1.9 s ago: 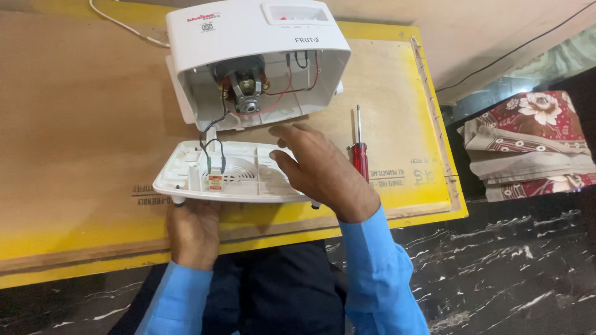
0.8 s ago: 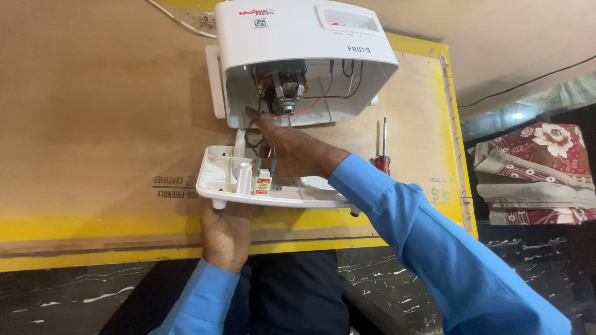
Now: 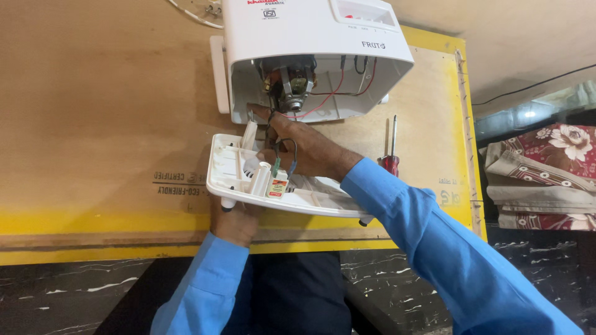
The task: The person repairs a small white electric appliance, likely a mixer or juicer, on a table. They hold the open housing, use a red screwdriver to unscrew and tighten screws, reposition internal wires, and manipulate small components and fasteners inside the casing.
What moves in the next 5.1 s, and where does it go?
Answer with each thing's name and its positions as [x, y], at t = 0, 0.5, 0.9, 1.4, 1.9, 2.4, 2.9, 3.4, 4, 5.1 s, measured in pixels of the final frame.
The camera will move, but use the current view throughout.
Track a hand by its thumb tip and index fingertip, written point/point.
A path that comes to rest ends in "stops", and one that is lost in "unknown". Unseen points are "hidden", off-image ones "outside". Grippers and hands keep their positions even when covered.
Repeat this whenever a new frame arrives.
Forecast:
red-handled screwdriver: [391, 161] [391, 161] [391, 161] [391, 161] [391, 161] [391, 161] [391, 161] [391, 161] [391, 161] [417, 167]
small metal screw: hidden hidden hidden hidden hidden hidden [341, 278] [375, 244] [373, 171] [379, 170]
left hand: [229, 161]/[247, 148] [227, 163]/[249, 152] [225, 168]/[246, 153] [226, 163]/[249, 149] [236, 180]/[233, 163] [272, 230]/[281, 234] [332, 261]/[334, 284] [350, 243]/[353, 256] [351, 285]/[344, 302] [325, 197]/[330, 167]
right hand: [263, 159]/[251, 110] [264, 160]/[251, 106] [265, 158]/[250, 119] [271, 159]/[251, 118] [278, 159]/[267, 136] [354, 115]/[351, 89] [371, 270]/[370, 244] [383, 250]/[388, 242] [380, 172]/[384, 169] [405, 188]/[421, 175]

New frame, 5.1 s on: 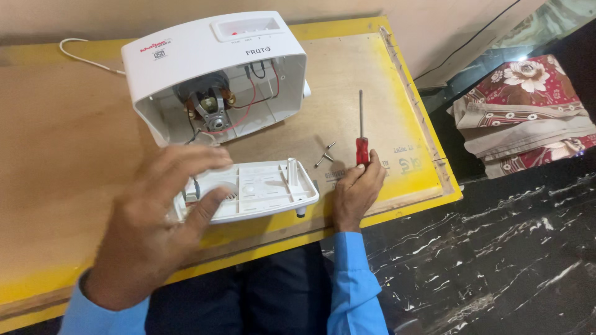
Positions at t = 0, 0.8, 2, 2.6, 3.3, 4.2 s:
red-handled screwdriver: [362, 144] [372, 152] [340, 171] [315, 166] [317, 160] [330, 135]
left hand: [226, 193]/[220, 166] [128, 88]/[159, 43] [135, 177]/[130, 159] [156, 193]/[157, 170] [165, 197]/[154, 180] [152, 93]/[152, 89]
right hand: [360, 167]/[372, 151] [356, 158]/[368, 156] [332, 180]/[331, 175] [312, 171]/[303, 154] [312, 163]/[307, 156] [318, 147]/[323, 133]

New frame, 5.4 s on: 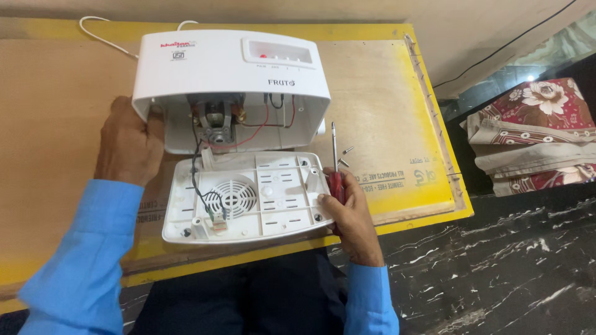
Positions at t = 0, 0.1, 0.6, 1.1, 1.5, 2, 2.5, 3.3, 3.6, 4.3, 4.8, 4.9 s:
white appliance housing with motor: [231, 91] [226, 105] [225, 107] [240, 102] [246, 90] [241, 103] stops
white plastic base cover: [248, 197] [253, 209] [255, 211] [252, 207] [252, 207] [252, 207] [252, 207] [252, 207] [252, 207] [251, 209] [247, 205] [246, 204]
red-handled screwdriver: [336, 177] [340, 183] [341, 185] [355, 185] [360, 169] [325, 178] [317, 167] [309, 177] [357, 216] [334, 200] [328, 179] [329, 177]
left hand: [156, 108]/[150, 109] [152, 129]/[150, 126] [149, 132]/[148, 126] [175, 131]/[167, 112] [169, 111]/[142, 64] [230, 69]/[230, 43] [227, 68]/[228, 45] [244, 76]/[224, 43] [248, 77]/[221, 43] [173, 142]/[144, 105] [170, 128]/[170, 121] [169, 128]/[171, 121]
right hand: [323, 198]/[325, 170] [327, 204]/[328, 179] [327, 201]/[330, 178] [351, 188]/[346, 179] [360, 187]/[366, 161] [331, 206]/[337, 175] [320, 192]/[328, 167] [327, 198]/[324, 172] [351, 234]/[346, 211] [315, 219]/[329, 188] [304, 212]/[324, 171] [304, 197]/[327, 159]

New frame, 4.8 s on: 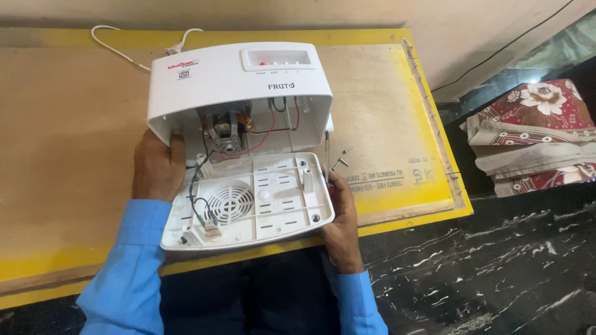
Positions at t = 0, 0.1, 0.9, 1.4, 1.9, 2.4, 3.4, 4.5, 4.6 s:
white appliance housing with motor: [240, 102] [241, 103] [232, 113] [234, 123] [232, 113] [237, 112] [232, 123] stops
white plastic base cover: [249, 202] [248, 200] [230, 220] [232, 222] [247, 211] [246, 212] [246, 223] stops
red-handled screwdriver: [328, 177] [328, 175] [330, 167] [330, 187] [335, 187] [333, 191] [361, 166] [287, 153] [291, 152]
left hand: [176, 129]/[176, 123] [175, 129]/[176, 122] [164, 131]/[161, 133] [163, 139]/[167, 147] [163, 122]/[170, 132] [166, 116]/[170, 132] [168, 152]/[166, 143] [164, 139]/[141, 132] [150, 132]/[128, 129]
right hand: [304, 209]/[324, 170] [304, 195]/[326, 158] [306, 192]/[323, 151] [306, 221]/[323, 174] [313, 205]/[330, 174] [315, 205]/[330, 177] [359, 191]/[371, 159] [302, 169]/[313, 151] [304, 170]/[316, 152]

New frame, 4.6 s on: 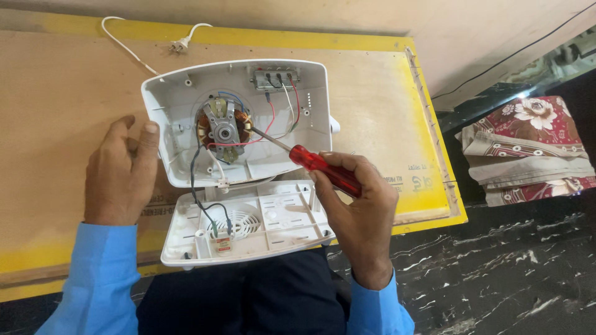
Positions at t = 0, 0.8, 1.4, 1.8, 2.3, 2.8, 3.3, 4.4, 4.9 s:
red-handled screwdriver: [301, 155] [298, 151] [291, 148] [287, 150] [295, 156] [286, 162] [289, 169] [297, 182] [286, 185]
left hand: [155, 127]/[131, 122] [160, 79]/[166, 59] [162, 83]/[171, 70] [159, 85]/[171, 70] [153, 86]/[165, 75] [152, 87]/[164, 74] [145, 89]/[152, 72] unknown
right hand: [314, 174]/[326, 156] [311, 171]/[324, 155] [306, 166]/[318, 153] [300, 169]/[314, 153] [309, 176]/[322, 161] [304, 187]/[317, 173] [308, 194]/[320, 178] [317, 206]/[330, 192] [308, 210]/[321, 195]

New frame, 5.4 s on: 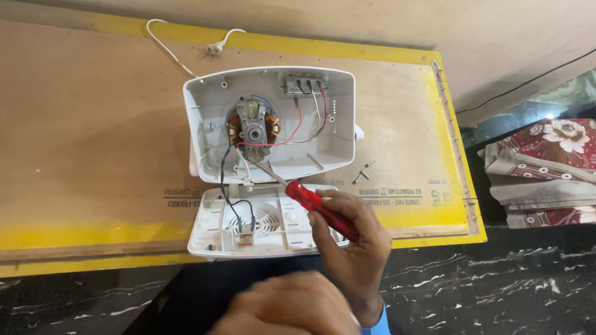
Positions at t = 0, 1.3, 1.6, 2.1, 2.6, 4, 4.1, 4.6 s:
red-handled screwdriver: [296, 191] [270, 174] [257, 179] [253, 168] [243, 156] [259, 157] [262, 156] [272, 157]
right hand: [314, 216]/[328, 203] [277, 205]/[299, 183] [260, 215]/[284, 198] [263, 207]/[270, 192] [252, 194]/[244, 170] [267, 205]/[250, 175] [267, 205]/[256, 174] [278, 202]/[275, 176]

